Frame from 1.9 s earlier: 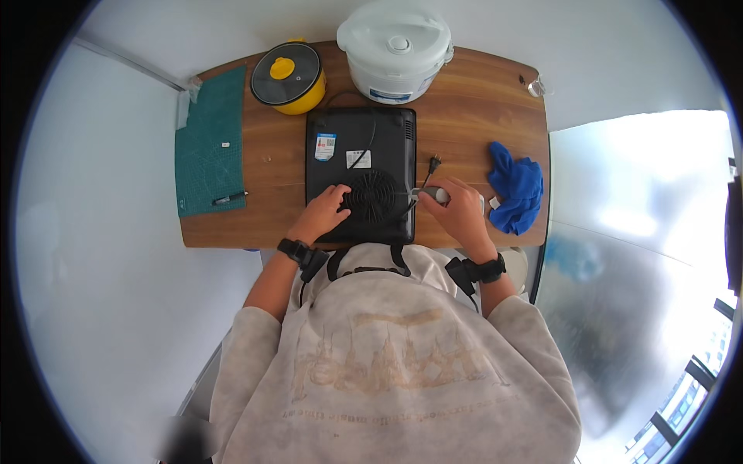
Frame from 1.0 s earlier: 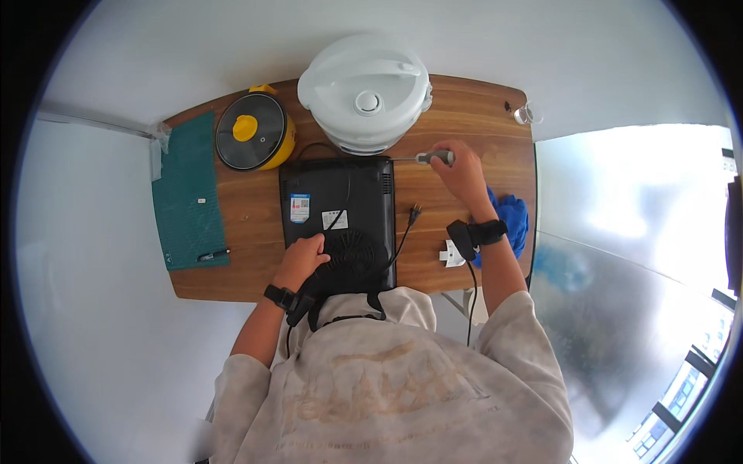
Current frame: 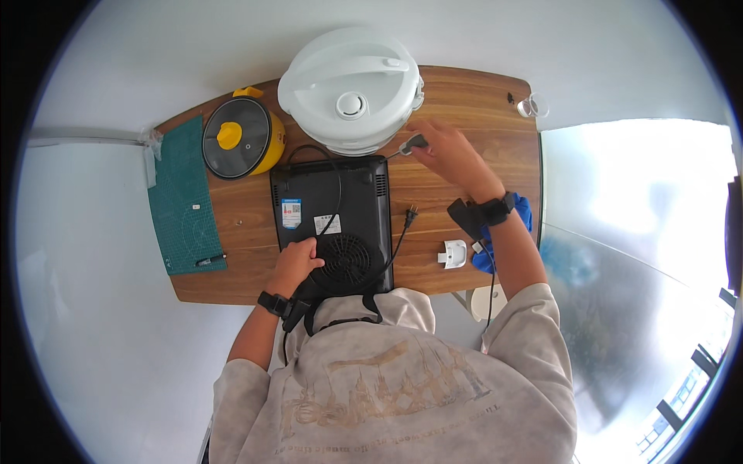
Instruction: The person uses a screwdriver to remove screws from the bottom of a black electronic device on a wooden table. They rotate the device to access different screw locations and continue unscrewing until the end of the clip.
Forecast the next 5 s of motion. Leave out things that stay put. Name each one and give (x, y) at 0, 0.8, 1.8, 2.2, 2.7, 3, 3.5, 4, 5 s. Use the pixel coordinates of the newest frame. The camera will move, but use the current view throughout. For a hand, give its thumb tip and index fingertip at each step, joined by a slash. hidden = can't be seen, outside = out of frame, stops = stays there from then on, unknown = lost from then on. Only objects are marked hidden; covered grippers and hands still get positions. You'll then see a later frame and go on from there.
gray-handled screwdriver: (406, 147) (387, 163) (380, 154) (391, 158) (406, 166) (435, 202) (433, 294) (429, 296) (422, 305)
left hand: (322, 263)/(309, 257) (322, 263)/(309, 257) (322, 262)/(310, 257) (323, 262)/(311, 256) (323, 259)/(311, 255) (323, 258)/(310, 254) (320, 251)/(310, 248) (319, 247)/(309, 244) (318, 245)/(308, 242)
right hand: (412, 151)/(413, 135) (388, 168)/(392, 152) (387, 164)/(382, 151) (395, 164)/(395, 151) (409, 174)/(417, 162) (442, 210)/(454, 198) (444, 299)/(449, 288) (438, 302)/(445, 293) (426, 311)/(431, 299)

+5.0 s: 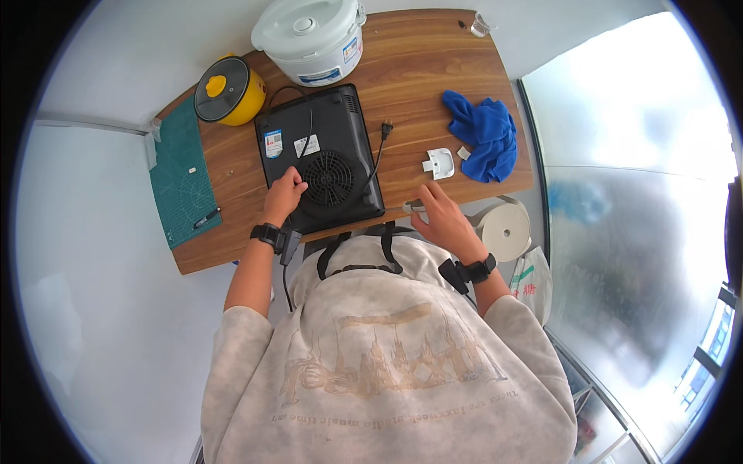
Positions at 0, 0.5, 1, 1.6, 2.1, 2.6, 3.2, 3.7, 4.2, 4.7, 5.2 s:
gray-handled screwdriver: (410, 206) (394, 197) (404, 200) (424, 217) (423, 218) (423, 219) (421, 220) (403, 206) (397, 194) (373, 188) (368, 200)
right hand: (417, 214)/(418, 198) (394, 204)/(391, 186) (407, 204)/(409, 189) (428, 226)/(427, 214) (428, 226)/(426, 215) (427, 227)/(427, 217) (421, 225)/(427, 225) (402, 200)/(410, 186) (387, 191)/(398, 183) (372, 196)/(380, 177) (380, 218)/(375, 203)

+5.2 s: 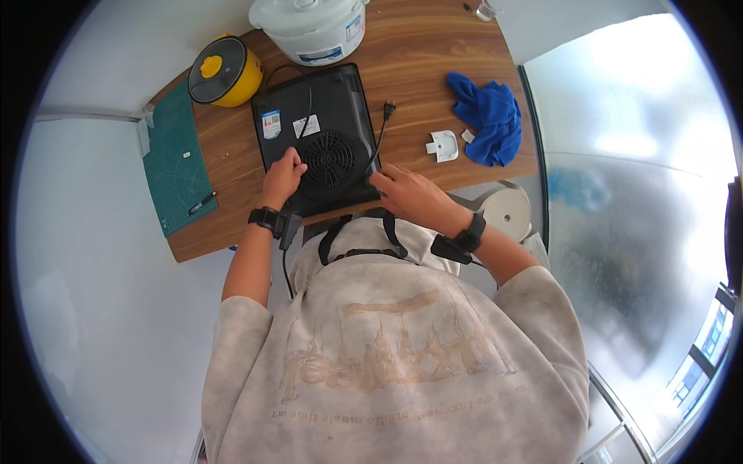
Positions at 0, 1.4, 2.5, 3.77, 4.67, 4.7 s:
gray-handled screwdriver: (371, 181) (405, 138) (407, 135) stops
left hand: (305, 164)/(296, 163) (283, 171)/(269, 167) (288, 201)/(277, 198) (287, 217)/(285, 218) (293, 216)/(290, 218) (293, 216)/(291, 218)
right hand: (385, 199)/(380, 184) (399, 121)/(415, 106) (365, 184)/(382, 177) (411, 154)/(422, 165) (404, 146)/(418, 146) (404, 147)/(418, 148)

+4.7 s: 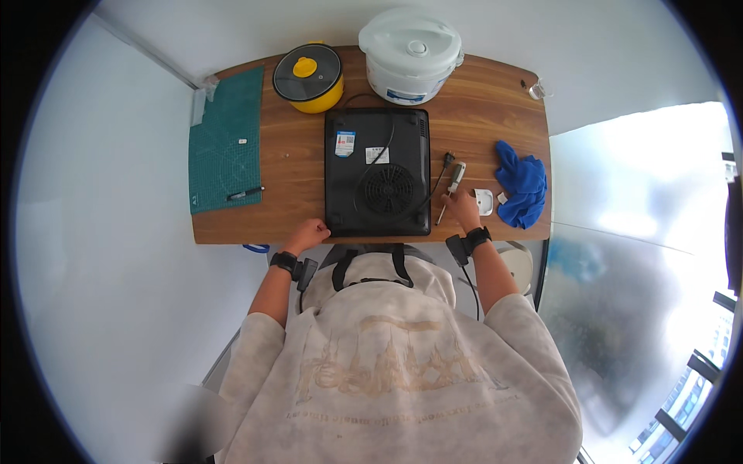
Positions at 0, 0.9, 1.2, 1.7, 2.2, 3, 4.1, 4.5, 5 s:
gray-handled screwdriver: (453, 187) (367, 220) (348, 211) (380, 216) (470, 191) (475, 228) (469, 229) stops
left hand: (328, 232)/(324, 233) (325, 225)/(332, 220) (327, 233)/(333, 227) (358, 228)/(361, 224) (381, 198)/(386, 187) (383, 199)/(390, 180) (385, 185)/(388, 166) stops
right hand: (444, 195)/(454, 198) (350, 225)/(355, 225) (332, 222)/(335, 221) (368, 221)/(368, 219) (463, 186)/(460, 188) (465, 226)/(474, 219) (458, 226)/(465, 223) stops

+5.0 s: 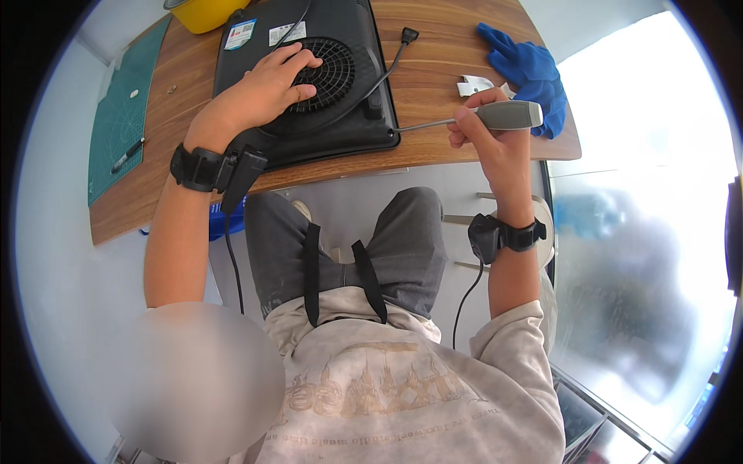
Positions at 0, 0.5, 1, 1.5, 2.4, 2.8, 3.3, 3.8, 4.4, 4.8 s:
gray-handled screwdriver: (474, 117) (464, 103) (443, 91) (424, 87) (413, 93) (428, 97) (431, 96) (418, 91) stops
right hand: (454, 110)/(466, 110) (438, 104)/(477, 77) (445, 78)/(474, 43) (437, 71)/(455, 22) (407, 84)/(411, 40) (439, 82)/(444, 45) (450, 78)/(465, 35) (426, 73)/(435, 26) (431, 71)/(445, 30) (434, 76)/(449, 35)

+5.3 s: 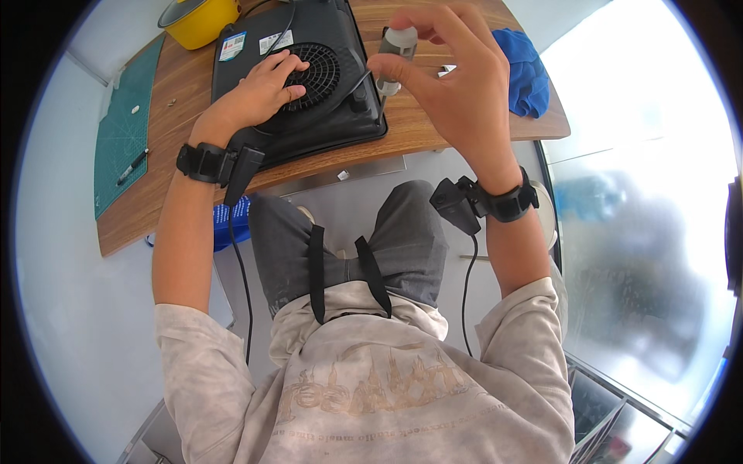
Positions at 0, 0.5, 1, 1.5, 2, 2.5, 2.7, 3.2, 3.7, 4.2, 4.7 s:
right hand: (398, 53)/(409, 19) (392, 68)/(398, 20) (391, 60)/(412, 18) (400, 56)/(413, 16) (390, 65)/(406, 20) (386, 67)/(409, 16) (397, 65)/(407, 17) (391, 62)/(398, 11) (394, 60)/(410, 18) (402, 63)/(413, 15) (387, 65)/(389, 28)

